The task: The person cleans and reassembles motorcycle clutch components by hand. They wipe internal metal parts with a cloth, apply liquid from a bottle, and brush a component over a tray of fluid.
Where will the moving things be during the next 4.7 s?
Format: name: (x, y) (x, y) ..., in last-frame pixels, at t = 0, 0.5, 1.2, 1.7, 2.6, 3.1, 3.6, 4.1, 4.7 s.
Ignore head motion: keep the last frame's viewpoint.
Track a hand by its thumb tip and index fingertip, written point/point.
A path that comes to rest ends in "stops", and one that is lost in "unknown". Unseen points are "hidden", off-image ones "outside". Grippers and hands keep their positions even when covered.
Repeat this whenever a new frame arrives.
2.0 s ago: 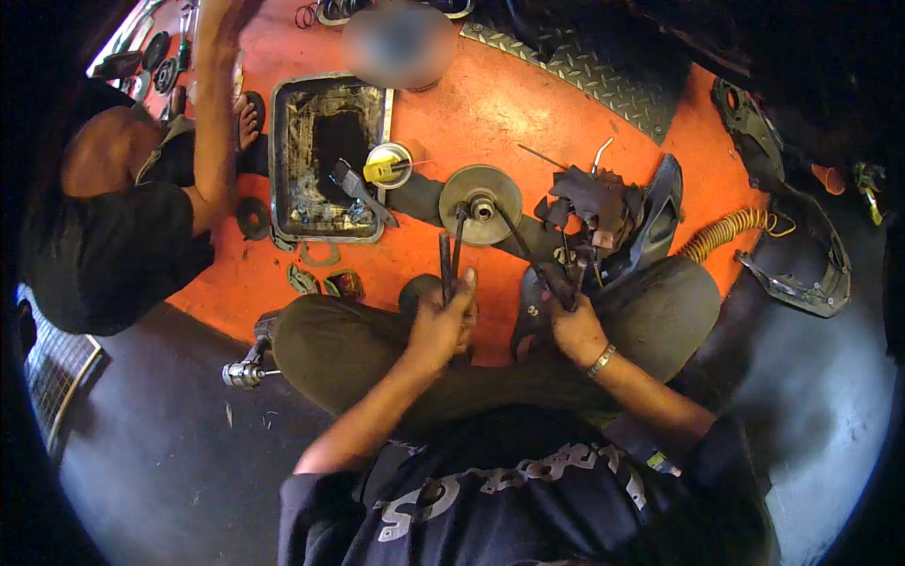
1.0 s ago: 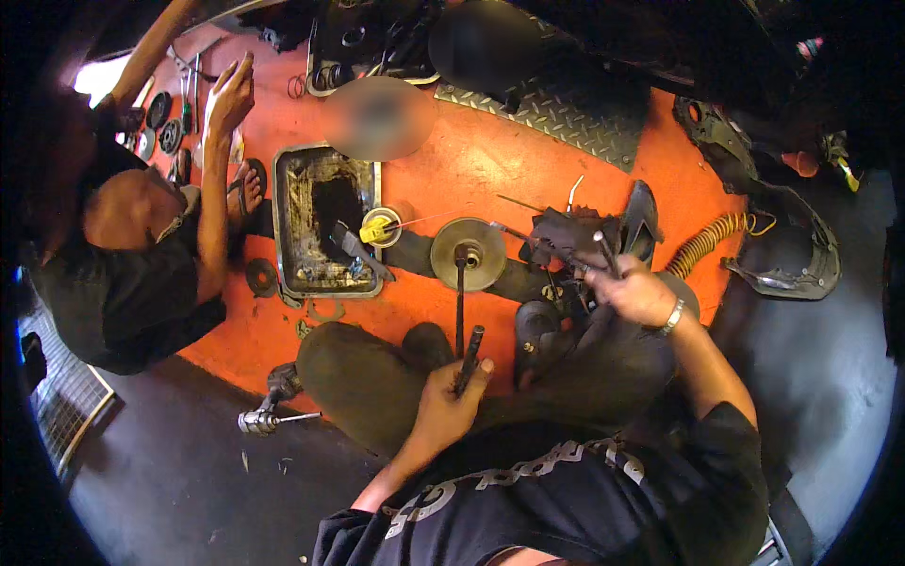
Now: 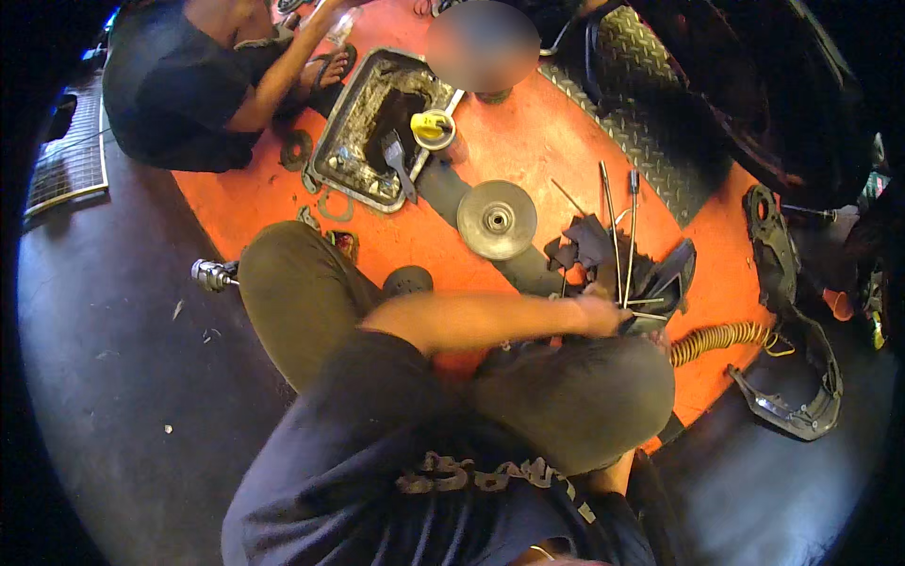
round metal clutch pulley: (496, 219) (509, 216) (515, 212) (424, 234) (334, 168) (334, 155) (350, 146) stops
flat paintbrush: (399, 164) (399, 164) (399, 164) (399, 164) (423, 156) (406, 109) (376, 136) (388, 121) (370, 142)
left hand: (608, 329)/(620, 311) (468, 223)/(455, 224) (462, 230)/(461, 218) (359, 200)/(400, 190) (307, 179)/(326, 167) (325, 170)/(331, 164) (338, 166)/(344, 158) stops
right hand: (660, 341)/(657, 331) (566, 217)/(568, 217) (559, 197)/(558, 198) (452, 186)/(454, 191) (436, 190)/(445, 165) (384, 107)/(392, 107) (354, 137)/(363, 129) (363, 120)/(372, 120) (355, 133)/(367, 132)

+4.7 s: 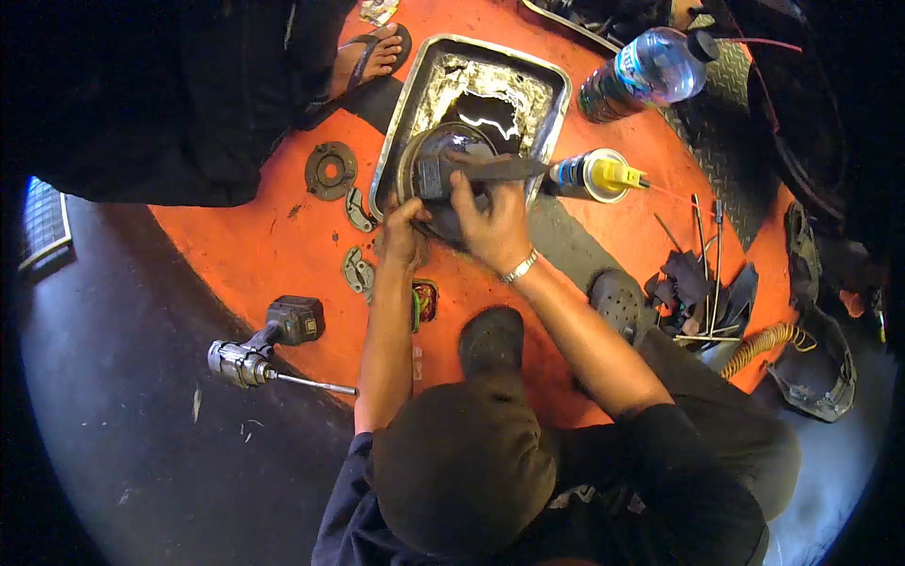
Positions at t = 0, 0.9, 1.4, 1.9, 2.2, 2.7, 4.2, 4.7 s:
flat paintbrush: (474, 173) (521, 215) (499, 208) (505, 219) (496, 234) (478, 237) (486, 241) (497, 174)
left hand: (420, 204)/(424, 189) (391, 170)/(422, 164) (391, 171)/(418, 167) (393, 173)/(416, 165) (384, 175)/(410, 170) (392, 178)/(420, 175) (418, 190)/(438, 214) (408, 190)/(433, 205)
right hand: (466, 162)/(473, 159) (486, 220)/(484, 199) (474, 218)/(469, 196) (487, 228)/(486, 199) (484, 232)/(480, 204) (461, 240)/(460, 203) (473, 229)/(473, 197) (473, 174)/(482, 159)

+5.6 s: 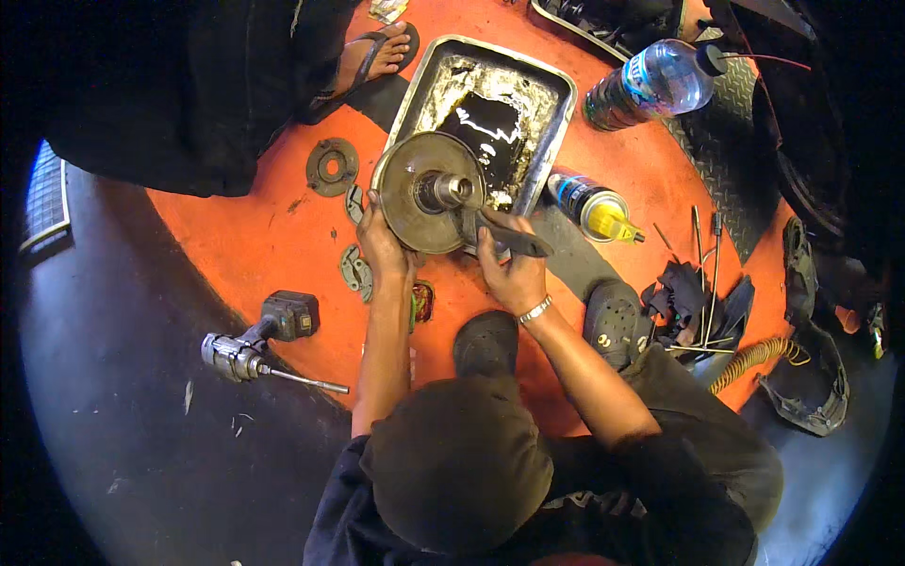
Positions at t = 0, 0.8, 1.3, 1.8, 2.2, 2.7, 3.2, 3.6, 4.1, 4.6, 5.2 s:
round metal clutch pulley: (431, 191) (445, 197) (441, 198) (450, 192) (453, 183) (448, 188) (443, 183) (444, 182) (450, 180) (431, 187) (452, 200)
flat paintbrush: (502, 236) (514, 161) (477, 197) (501, 193) (484, 240) (477, 231) (485, 260) (511, 226) (483, 198) (477, 170) (533, 165)
left hand: (369, 194)/(392, 181) (380, 195)/(406, 183) (394, 188)/(418, 181) (400, 183)/(427, 183) (404, 180)/(425, 177) (404, 178)/(428, 176) (390, 175)/(415, 173) (385, 178)/(416, 172) (395, 186)/(422, 181) (393, 190)/(419, 189) (390, 187)/(416, 180)
right hand: (493, 225)/(497, 207) (486, 171)/(488, 159) (456, 195)/(453, 176) (465, 186)/(464, 170) (459, 215)/(462, 194) (458, 204)/(461, 181) (469, 242)/(466, 221) (487, 230)/(490, 210) (451, 217)/(451, 193) (450, 173)/(463, 173) (508, 168)/(504, 145)

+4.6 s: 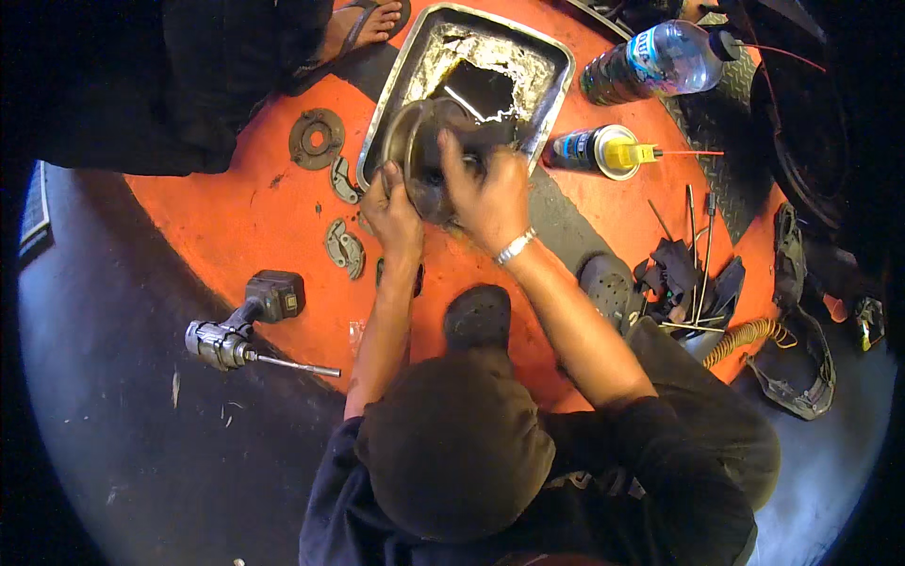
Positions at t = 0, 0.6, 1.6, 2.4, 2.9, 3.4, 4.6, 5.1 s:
round metal clutch pulley: (427, 156) (448, 169) (409, 141) (439, 131) (441, 129) (455, 143) (456, 156) (453, 151)
flat paintbrush: (478, 139) (535, 135) (532, 205) stops
plastic bottle with red straw: (655, 64) (655, 64) (655, 64) (758, 53) (689, 373) (649, 395) (665, 386) (674, 377)
left hand: (387, 158)/(414, 158) (383, 155)/(410, 148) (359, 148)/(380, 143) (369, 128)/(396, 112) (371, 118)/(397, 108) (398, 123)/(420, 117) (412, 131)/(435, 134) (412, 131)/(429, 133)
right hand: (451, 141)/(463, 141) (511, 137)/(507, 114) (552, 214)/(544, 218) (777, 51)/(780, 36) (668, 346)/(662, 296) (609, 361)/(610, 312) (621, 317)/(630, 295) (629, 307)/(634, 289)

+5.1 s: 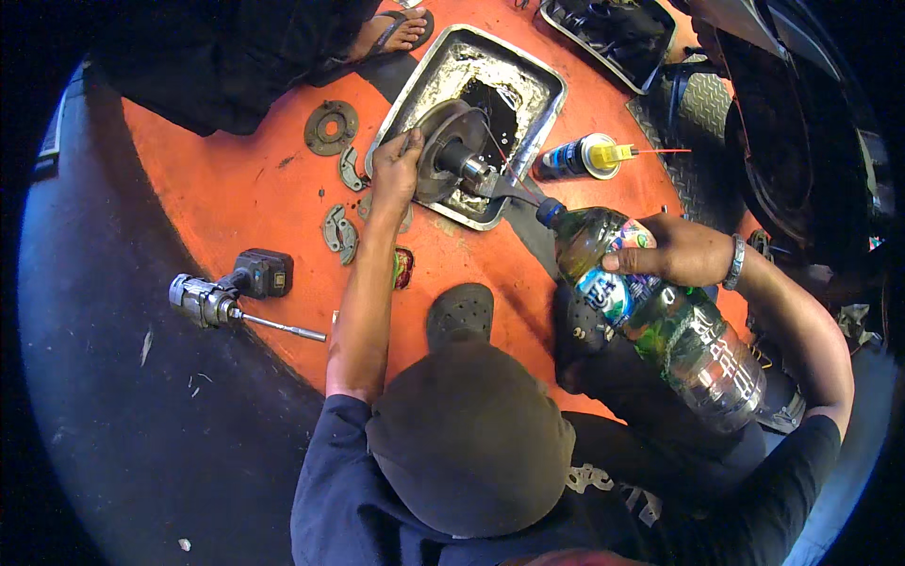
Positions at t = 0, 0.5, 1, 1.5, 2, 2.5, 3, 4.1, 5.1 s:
round metal clutch pulley: (450, 153) (463, 140) (464, 139) (468, 161) (461, 160) (459, 158) (458, 160) (454, 156) (484, 214)
plastic bottle with red straw: (658, 314) (642, 334) (633, 324) (623, 323) (632, 333) (620, 344) (620, 338) (572, 291) (683, 177)
left hand: (417, 130)/(430, 136) (410, 120)/(432, 126) (411, 115)/(434, 119) (421, 147)/(442, 139) (407, 147)/(430, 140) (408, 143)/(427, 138) (411, 142)/(431, 137) (431, 165)/(431, 159) (445, 163)/(451, 176)
right hand: (608, 269)/(611, 267) (589, 307)/(595, 304) (582, 292)/(586, 292) (572, 282)/(566, 278) (594, 280)/(587, 293) (586, 300)/(583, 304) (592, 295)/(586, 295) (573, 318)/(582, 242) (641, 221)/(673, 203)

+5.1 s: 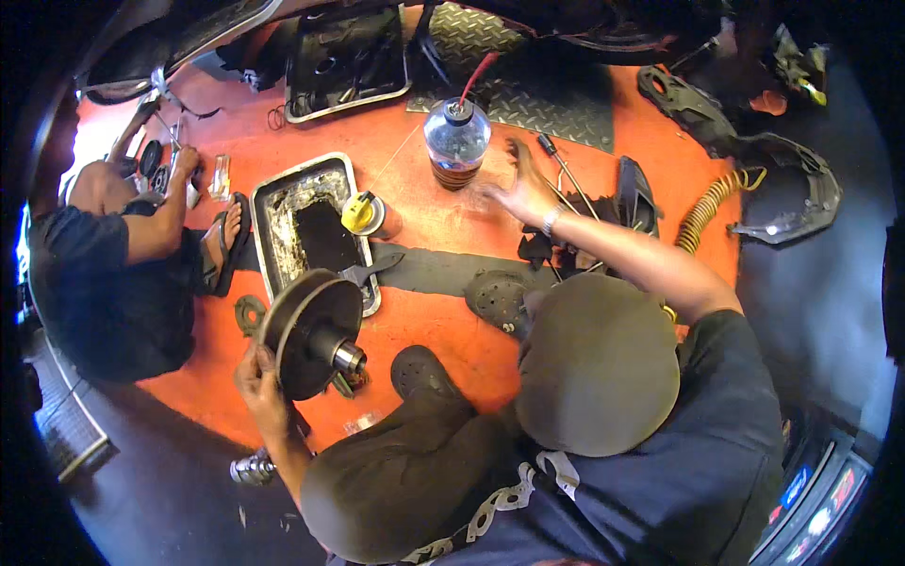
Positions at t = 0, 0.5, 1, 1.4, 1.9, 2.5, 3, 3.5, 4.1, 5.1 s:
round metal clutch pulley: (314, 335) (436, 286) (519, 259) (520, 255) (518, 248) (519, 251) (519, 250) (525, 254) (520, 259) (506, 258)
dark cloth rag: (566, 238) (572, 219) (549, 239) (565, 252) (543, 248) (550, 240) (548, 247) (550, 266) (567, 276) (560, 234)
left hand: (261, 338)/(281, 332) (389, 252)/(408, 257) (485, 237)/(496, 240) (487, 236)/(498, 241) (491, 231)/(497, 240) (497, 221)/(508, 230) (489, 225)/(499, 230) (491, 239)/(506, 242) (484, 244)/(496, 246) (472, 238)/(486, 240)
right hand: (489, 193)/(506, 148) (586, 210)/(577, 201) (544, 262)/(534, 251) (558, 246)/(554, 247) (555, 264)/(541, 251) (527, 245)/(521, 236) (547, 239)/(540, 232) (560, 291)/(555, 279) (582, 257)/(577, 265) (572, 256)/(573, 253)

